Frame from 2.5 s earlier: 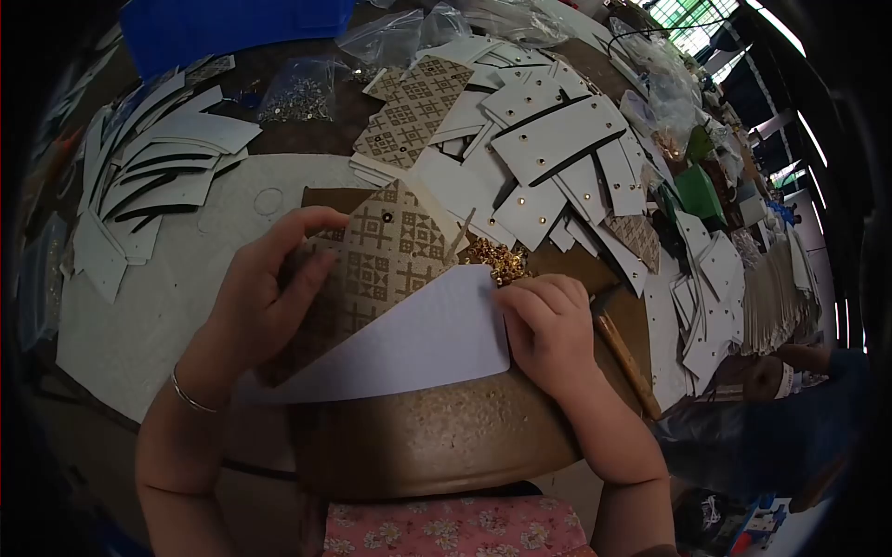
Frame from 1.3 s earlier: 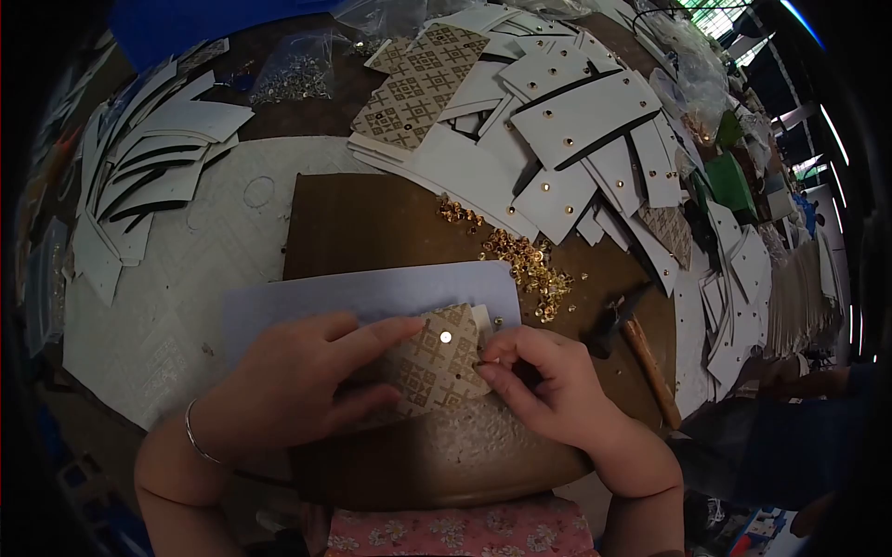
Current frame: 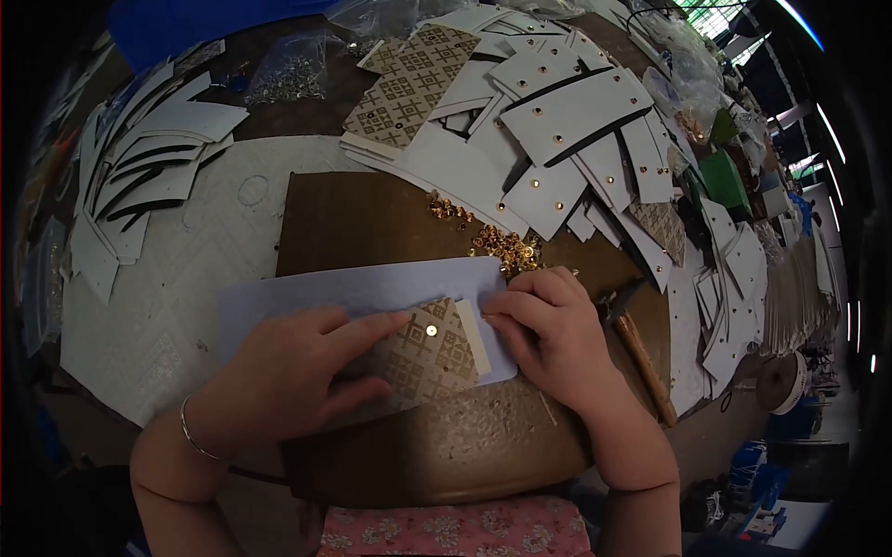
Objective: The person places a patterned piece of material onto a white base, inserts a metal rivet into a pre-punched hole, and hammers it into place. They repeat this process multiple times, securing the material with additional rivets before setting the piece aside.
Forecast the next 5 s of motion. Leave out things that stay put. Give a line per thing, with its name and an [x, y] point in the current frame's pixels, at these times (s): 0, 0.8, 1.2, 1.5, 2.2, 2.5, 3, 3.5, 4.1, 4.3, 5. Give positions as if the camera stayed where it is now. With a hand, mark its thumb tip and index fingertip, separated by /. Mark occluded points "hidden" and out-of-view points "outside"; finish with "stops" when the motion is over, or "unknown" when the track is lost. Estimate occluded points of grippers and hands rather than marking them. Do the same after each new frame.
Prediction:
beige patterned panel with white reverse: [383, 365] [371, 371] [368, 371] [369, 374] [363, 369] [360, 398] [356, 408] [359, 414] [361, 390] stops
hammer with wooden handle: [631, 344] [631, 344] [632, 336] [652, 414] [610, 341] [635, 334] stops
left hand: [379, 393]/[400, 322] [379, 390]/[395, 321] [378, 389]/[392, 324] [380, 388]/[394, 324] [368, 377]/[392, 310] [309, 463]/[352, 430] [360, 420]/[384, 385] [344, 414]/[347, 394] [361, 392]/[411, 362] [358, 392]/[406, 360] [360, 394]/[397, 361]
right hand: [501, 319]/[499, 306] [498, 375]/[461, 361] [636, 367]/[650, 338] [628, 420]/[652, 399] [608, 383]/[612, 344] [605, 319]/[602, 285] [504, 272]/[490, 253] [464, 378]/[434, 358] [470, 364]/[459, 344] [467, 356]/[457, 343] [467, 354]/[459, 337]

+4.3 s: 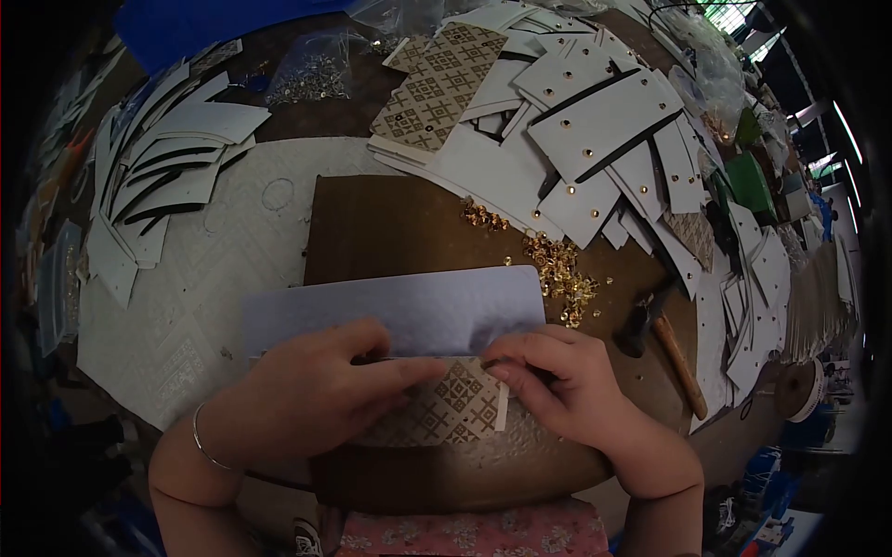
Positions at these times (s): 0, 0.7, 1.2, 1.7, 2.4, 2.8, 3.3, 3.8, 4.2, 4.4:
beige patterned panel with white reverse: [393, 401] [388, 402] [388, 403] [380, 403] [378, 404] [375, 405] [374, 404] [380, 401] [368, 389] [346, 308]
hammer with wooden handle: [666, 343] [666, 343] [666, 343] [666, 343] [666, 343] [670, 338] [564, 385] [646, 346] [665, 356] [665, 356]
left hand: [388, 404]/[440, 373] [391, 406]/[430, 374] [394, 401]/[429, 375] [395, 401]/[430, 374] [394, 402]/[425, 374] [393, 400]/[428, 377] [395, 400]/[426, 373] [395, 401]/[425, 373] [375, 379]/[409, 347] [322, 299]/[342, 248]
right hand: [500, 368]/[490, 356] [500, 366]/[493, 349] [552, 295]/[551, 283] [524, 339]/[523, 332] [566, 377]/[544, 356] [669, 376]/[685, 349] [589, 417]/[591, 388] [649, 380]/[655, 344] [560, 268]/[547, 253] [554, 267]/[544, 254]

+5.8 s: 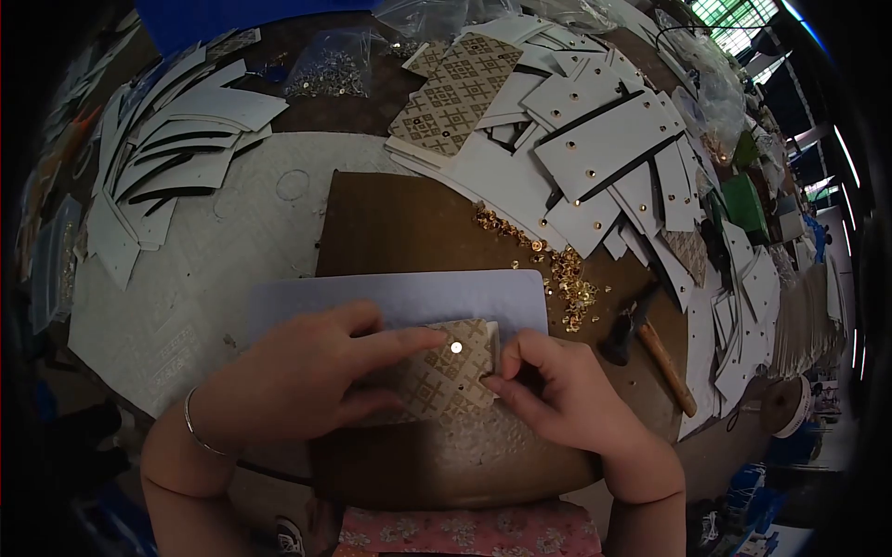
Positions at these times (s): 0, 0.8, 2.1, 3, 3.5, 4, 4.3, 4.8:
beige patterned panel with white reverse: [397, 373] [393, 370] [393, 367] [399, 347] [404, 349] [424, 352] [517, 330] [582, 170]
hammer with wooden handle: [654, 345] [654, 345] [654, 345] [649, 437] [681, 489] [655, 377] stops
left hand: [389, 408]/[440, 343] [391, 407]/[438, 343] [392, 408]/[429, 345] [398, 404]/[432, 340] [398, 404]/[433, 340] [407, 414]/[455, 347] [401, 395]/[441, 314] [142, 269]/[115, 231]

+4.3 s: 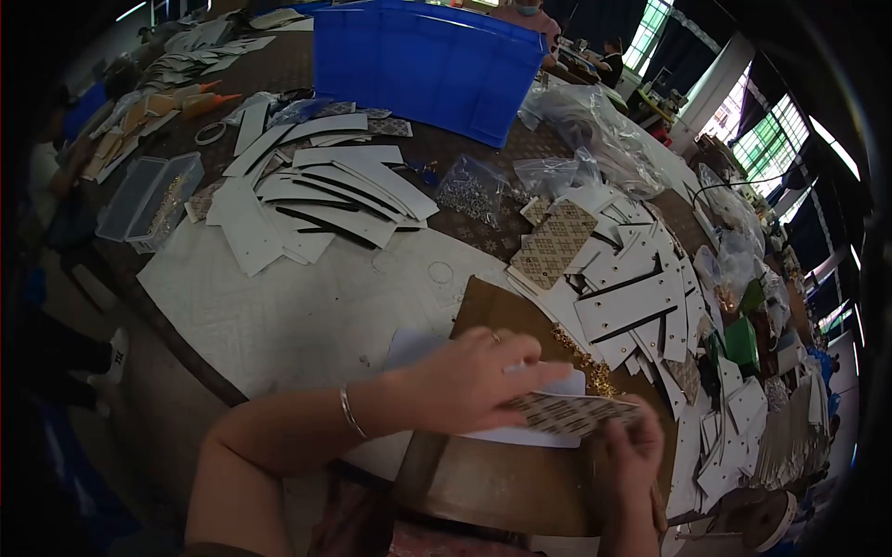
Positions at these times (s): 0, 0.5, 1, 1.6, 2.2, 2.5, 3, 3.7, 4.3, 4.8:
beige patterned panel with white reverse: [557, 412] [621, 313] stops
beige patterned panel with white reverse: [245, 230] [237, 222] [324, 262] [496, 334] [526, 408] [504, 429] [509, 427] [515, 425] [507, 424] [502, 426]
left hand: [514, 413]/[560, 363] [258, 267]/[245, 221] [452, 360]/[491, 327] [464, 351]/[498, 305] [493, 401]/[516, 387] [492, 440]/[532, 429] [495, 442]/[534, 430] [492, 444]/[533, 429] [495, 441]/[529, 429] [495, 445]/[520, 427]
right hand: [616, 430]/[627, 399] [625, 394]/[621, 379] [600, 392]/[596, 381] [557, 430]/[542, 411] [569, 433]/[571, 424] [553, 445]/[558, 438] [552, 443]/[557, 436] [611, 417]/[615, 410] [540, 447]/[544, 425] [602, 448]/[617, 423]

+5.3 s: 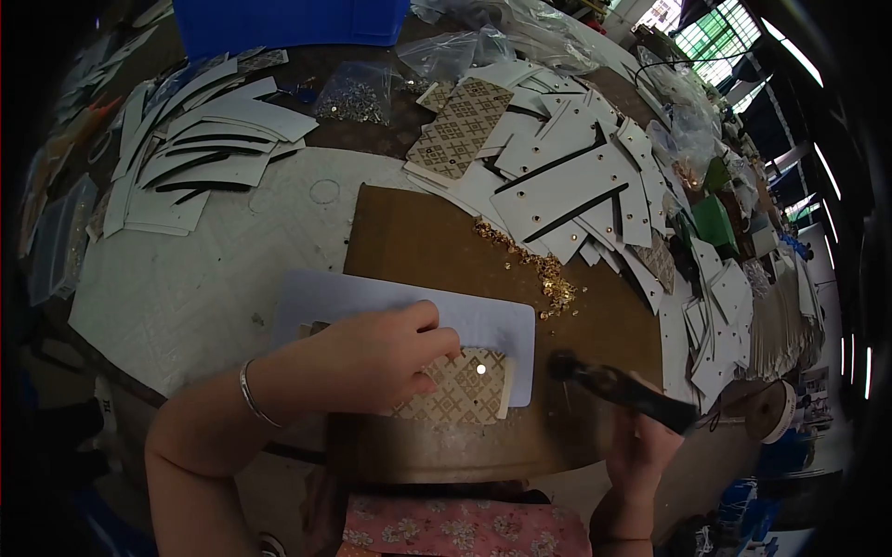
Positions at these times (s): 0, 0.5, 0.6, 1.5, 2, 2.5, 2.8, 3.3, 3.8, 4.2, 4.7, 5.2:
beige patterned panel with white reverse: [407, 379] [408, 377] [408, 378] [401, 282] [438, 345] [433, 355] [432, 354] [430, 353] [431, 354] [424, 356] stops
hammer with wooden handle: [627, 404] [575, 405] [551, 386] [629, 348] [629, 348] [629, 348] [629, 348] [629, 348] [629, 348] [629, 348] [630, 354] [554, 388]
left hand: [425, 392]/[444, 361] [425, 393]/[445, 362] [425, 393]/[444, 361] [382, 286]/[398, 238] [427, 356]/[464, 311] [440, 386]/[478, 327] [440, 386]/[477, 327] [437, 387]/[468, 330] stops
right hand: [610, 418]/[631, 387] [566, 412]/[562, 388] [570, 407]/[564, 376] [517, 362]/[512, 350] [534, 343]/[533, 324] [515, 365]/[526, 350] [515, 364]/[526, 350] [581, 318]/[586, 307] [536, 350]/[537, 342] [492, 369]/[488, 352] [630, 389]/[640, 367] [591, 420]/[586, 398]

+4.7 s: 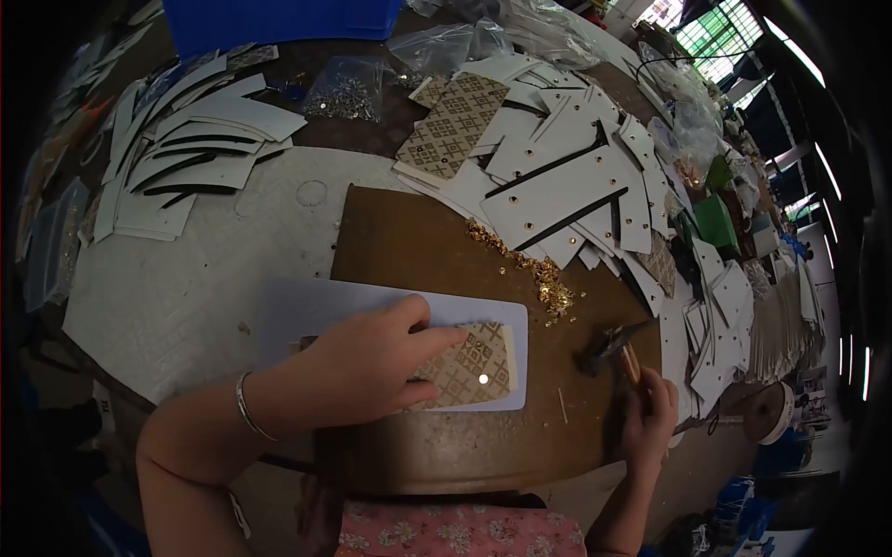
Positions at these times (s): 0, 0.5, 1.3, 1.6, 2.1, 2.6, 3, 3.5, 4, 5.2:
beige patterned panel with white reverse: [411, 369] [409, 370] [405, 384] [402, 383] [394, 396] [396, 418] [417, 385] stops
hammer with wooden handle: [629, 361] [549, 399] [636, 354] stops
left hand: [428, 399]/[458, 341] [428, 399]/[458, 341] [360, 418]/[398, 383] [408, 411]/[443, 376] [401, 419]/[411, 394] [397, 431]/[404, 417] [423, 391]/[456, 373] [434, 396]/[472, 368] [438, 396]/[471, 365] [436, 397]/[462, 365]
right hand: [628, 397]/[638, 375] [586, 433]/[582, 411] [609, 335]/[605, 315] [550, 307]/[547, 297] [549, 318]/[549, 302] [501, 382]/[493, 375] [510, 372]/[499, 349] [506, 370]/[506, 352] [530, 347]/[529, 332] [496, 380]/[491, 368]

